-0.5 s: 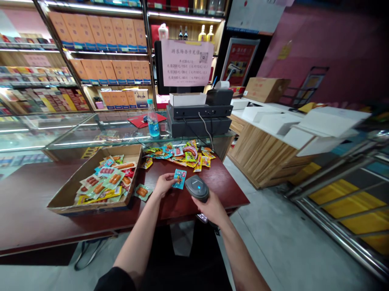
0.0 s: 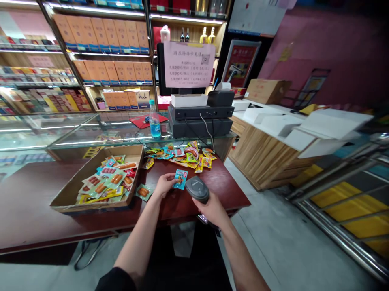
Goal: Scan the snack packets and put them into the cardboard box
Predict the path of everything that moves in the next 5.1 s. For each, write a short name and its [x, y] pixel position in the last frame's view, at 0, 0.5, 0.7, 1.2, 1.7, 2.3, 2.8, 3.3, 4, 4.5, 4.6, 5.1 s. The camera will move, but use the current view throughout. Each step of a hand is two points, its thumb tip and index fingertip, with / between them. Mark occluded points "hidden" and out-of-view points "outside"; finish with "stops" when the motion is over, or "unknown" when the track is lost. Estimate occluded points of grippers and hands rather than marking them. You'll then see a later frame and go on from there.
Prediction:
gray barcode scanner: [198, 190] [190, 185] [187, 185] [191, 184] [200, 187] [202, 189] [200, 189] [189, 185] [198, 152] [187, 150] [185, 153] [186, 162]
blue snack packet: [180, 179] [126, 157] [120, 159] [104, 163] stops
yellow-green snack packet: [143, 192] [143, 192] [143, 192] [143, 188] [169, 175] [181, 170] [181, 170] [125, 159] [119, 160] stops
pile of colorful snack packets: [184, 155] [184, 155] [184, 155] [184, 155] [184, 155] [184, 155] [184, 155] [184, 155] [179, 154] [180, 158] [179, 162] [179, 175]
light blue snack packet: hidden hidden hidden hidden hidden hidden hidden hidden [170, 153] [171, 154] [170, 156] [166, 167]
left hand: [182, 180]/[179, 176] [117, 161]/[114, 158] [105, 163]/[99, 160] [156, 192]/[151, 189] [173, 181]/[172, 176] [184, 170]/[179, 169] [185, 170]/[181, 168] [116, 160]/[114, 157] [171, 156]/[169, 150] [170, 151]/[164, 150] [169, 153]/[164, 152] [163, 164]/[160, 162]
right hand: [193, 197]/[192, 191] [184, 194]/[189, 196] [182, 193]/[187, 195] [187, 193]/[189, 192] [196, 195]/[196, 191] [197, 196]/[196, 192] [196, 197]/[195, 190] [184, 193]/[186, 191] [198, 160]/[196, 153] [189, 156]/[185, 152] [188, 159]/[183, 155] [188, 171]/[184, 159]

